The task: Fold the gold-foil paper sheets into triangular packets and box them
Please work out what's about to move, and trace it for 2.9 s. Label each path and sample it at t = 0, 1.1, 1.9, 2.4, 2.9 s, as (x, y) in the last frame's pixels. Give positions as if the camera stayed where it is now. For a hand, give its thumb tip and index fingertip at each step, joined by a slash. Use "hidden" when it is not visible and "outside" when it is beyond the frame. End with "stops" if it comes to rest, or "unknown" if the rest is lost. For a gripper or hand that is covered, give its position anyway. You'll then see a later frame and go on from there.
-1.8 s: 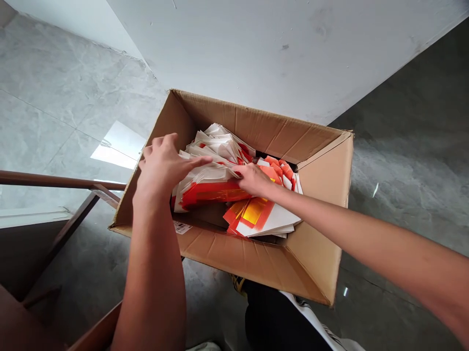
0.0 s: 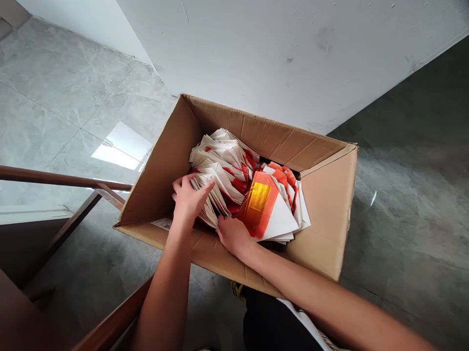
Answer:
left hand: (212, 181)/(196, 177) (201, 175)/(194, 174) (238, 184)/(238, 183) (268, 209)/(252, 189) (269, 205)/(261, 192)
right hand: (220, 230)/(221, 225) (232, 236)/(229, 229) (248, 237)/(247, 226) (268, 202)/(283, 178) (272, 192)/(293, 174)

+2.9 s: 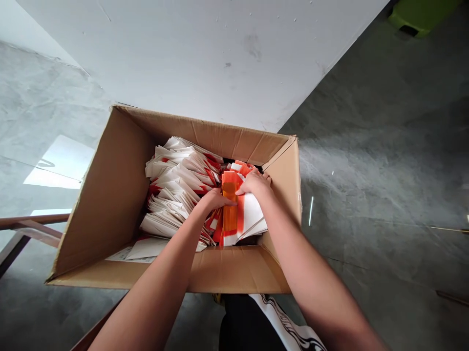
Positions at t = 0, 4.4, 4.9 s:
bunch of folded white and red paper packets: (172, 213) (172, 213) (162, 218)
stack of folded orange and gold paper packets: (240, 207) (232, 252) (232, 252)
right hand: (238, 193)/(255, 172) (235, 212)/(228, 199) (225, 217)/(221, 215)

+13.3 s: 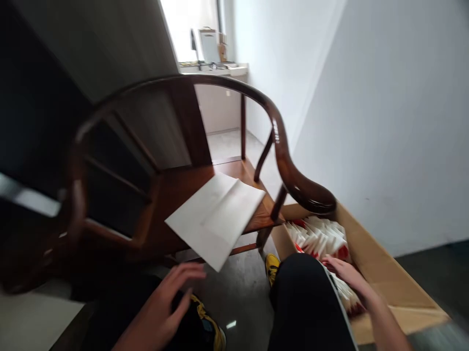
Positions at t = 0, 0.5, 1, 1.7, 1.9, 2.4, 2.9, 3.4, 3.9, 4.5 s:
white paper sheet with orange and gold-foil panel: (216, 216) (205, 215) (189, 216) (195, 204) (197, 205) (186, 229) (205, 240) (200, 225) (199, 223) (203, 221)
left hand: (189, 291)/(204, 277) (185, 255)/(207, 239) (161, 218)/(167, 213) (189, 224)/(196, 210) (198, 243)/(198, 214) (118, 277)/(150, 254) (156, 254)/(175, 243) (149, 255)/(156, 252) (159, 232)/(157, 235) (159, 229)/(157, 228)

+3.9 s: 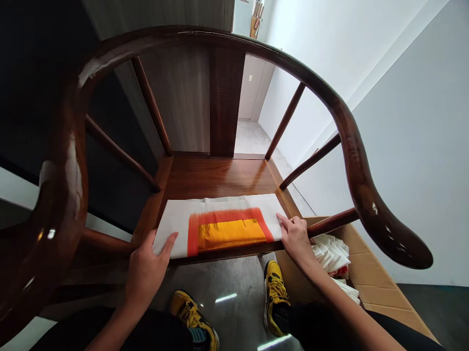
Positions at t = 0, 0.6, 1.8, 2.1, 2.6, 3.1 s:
white paper sheet with orange and gold-foil panel: (224, 227) (225, 224) (227, 222) (228, 218) (230, 221) (233, 218)
left hand: (177, 233)/(170, 233) (175, 227)/(168, 223) (163, 224)/(167, 214) (244, 231)/(240, 213) (206, 222)/(200, 203) (221, 233)/(217, 211)
right hand: (283, 224)/(277, 215) (284, 218)/(276, 209) (256, 212)/(274, 212) (257, 212)/(277, 210) (261, 214)/(278, 207) (264, 215)/(278, 209)

